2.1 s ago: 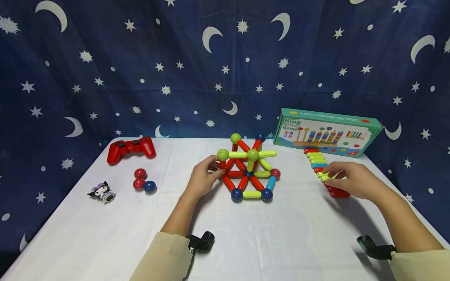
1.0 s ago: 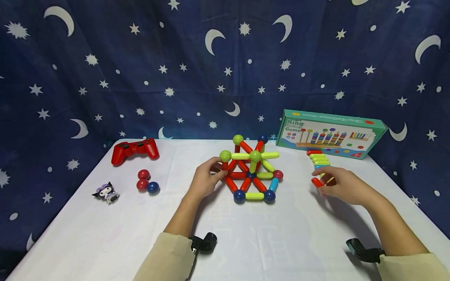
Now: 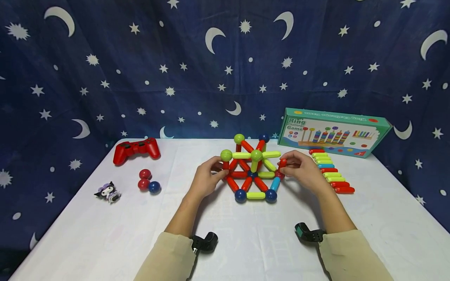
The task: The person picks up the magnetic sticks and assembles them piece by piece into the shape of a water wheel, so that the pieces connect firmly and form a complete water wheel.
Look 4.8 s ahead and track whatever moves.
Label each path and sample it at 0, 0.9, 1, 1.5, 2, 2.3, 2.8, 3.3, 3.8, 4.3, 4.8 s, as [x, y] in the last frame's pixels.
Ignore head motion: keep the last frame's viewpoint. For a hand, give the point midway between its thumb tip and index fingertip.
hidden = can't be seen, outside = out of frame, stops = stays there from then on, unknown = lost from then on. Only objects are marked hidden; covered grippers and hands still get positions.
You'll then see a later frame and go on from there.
blue magnetic ball: [155, 187] [155, 186] [156, 187] [178, 186] [247, 160] [277, 149] [288, 151] [287, 155] stops
left hand: [229, 166] [159, 183] [159, 186] [183, 187] [251, 161] [283, 150] [295, 153] [293, 157] [295, 156] [246, 138] [224, 163]

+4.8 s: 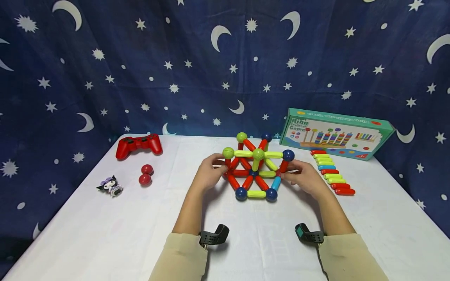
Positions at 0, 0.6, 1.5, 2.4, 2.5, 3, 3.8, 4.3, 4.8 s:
red magnetic stick: [284, 165] [284, 171] [285, 179] [264, 189] [259, 189] [236, 177] stops
blue magnetic ball: [288, 155] [289, 160] [289, 168] [267, 178] [262, 178] [237, 166] stops
red magnetic stick: [345, 192] [345, 192] [345, 192] [345, 192] [345, 192] [345, 192] [345, 192] [345, 192] [332, 198]
left hand: [226, 161] [227, 174] [231, 184] [234, 182] [232, 179] [227, 168] [238, 175] [238, 176] [237, 181]
right hand: [283, 171] [283, 178] [285, 187] [283, 179] [283, 182] [276, 193] [328, 179] [350, 196] [333, 201]

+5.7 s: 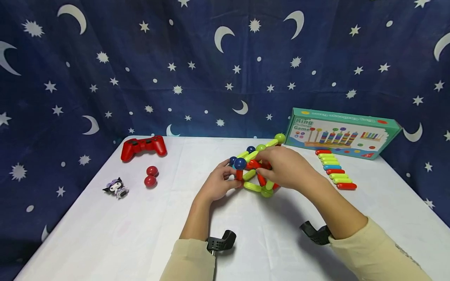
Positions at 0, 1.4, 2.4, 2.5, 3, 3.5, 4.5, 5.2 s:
red magnetic stick: [239, 175] [239, 175] [231, 163] [229, 160] [228, 157] [228, 162] stops
blue magnetic ball: [240, 164] [240, 164] [232, 152] [230, 149] [229, 147] [228, 151] stops
red magnetic stick: [257, 165] [256, 168] [241, 160] [237, 158] [233, 156] [236, 161] stops
red magnetic stick: [346, 187] [346, 187] [346, 187] [346, 187] [346, 187] [344, 189] [262, 171] [261, 172]
left hand: [243, 182] [243, 182] [229, 168] stops
right hand: [259, 168] [323, 171] [284, 185] [281, 189] [335, 189] [347, 193] [264, 177] [267, 173]

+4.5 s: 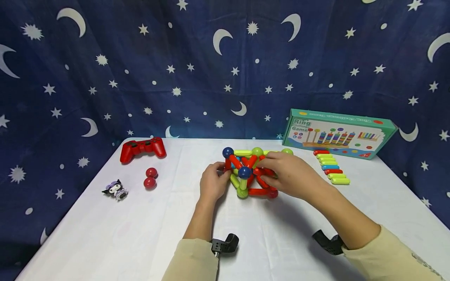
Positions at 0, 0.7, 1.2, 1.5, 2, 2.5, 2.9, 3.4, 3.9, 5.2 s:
lime green magnetic stick: [341, 181] [341, 181] [341, 181] [341, 181] [327, 189] [311, 173] [291, 165] [283, 164] stops
left hand: [230, 168] [230, 168] [230, 168] [230, 168] [230, 168] [230, 168] [230, 168] [230, 168] [230, 168] [233, 148]
right hand: [263, 177] [266, 173] [333, 176] [347, 185] [327, 194] [309, 178] [291, 171] [284, 169] [286, 162] [285, 144]

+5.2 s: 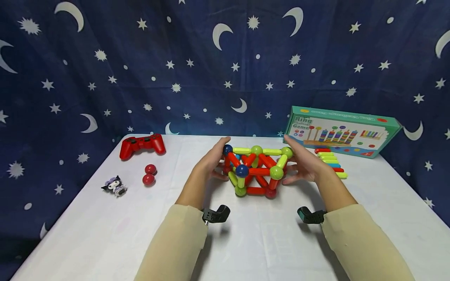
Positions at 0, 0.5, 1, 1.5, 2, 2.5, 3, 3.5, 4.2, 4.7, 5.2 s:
magnetic stick-and-ball wheel structure: [256, 169] [257, 169] [255, 166] [255, 160] [254, 157] [254, 158] [253, 160] stops
blue magnetic ball: [227, 150] [229, 150] [227, 151] [224, 151] [223, 153] [224, 159] [221, 165] [222, 172] stops
red magnetic stick: [233, 159] [234, 160] [233, 163] [232, 165] [230, 168] [229, 173] [227, 178] [228, 183] stops
red magnetic stick: [259, 172] [259, 172] [258, 176] [258, 180] [254, 182] [253, 187] [250, 191] stops
lime green magnetic stick: [282, 162] [282, 161] [282, 163] [281, 165] [279, 168] [278, 175] [276, 182] [276, 186] stops
left hand: [232, 146] [236, 149] [236, 147] [234, 139] [232, 133] [229, 140] [228, 143] [224, 146] stops
right hand: [285, 142] [277, 145] [275, 142] [276, 137] [279, 132] [292, 134] [289, 138] [287, 144] [284, 147] [314, 153] [342, 182]

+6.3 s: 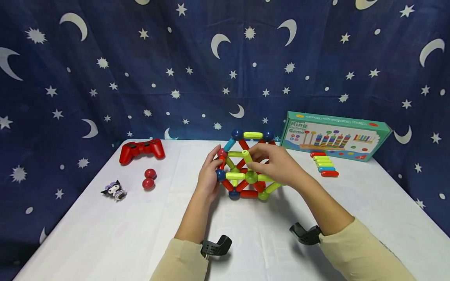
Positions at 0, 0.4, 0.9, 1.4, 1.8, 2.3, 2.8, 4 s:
red magnetic stick: [330, 174] [330, 174] [330, 174] [329, 174] [328, 174] [329, 177] [312, 171] [271, 162]
right hand: [249, 162] [245, 170] [261, 162] [309, 160] [329, 170] [331, 179] [312, 175] [270, 163]

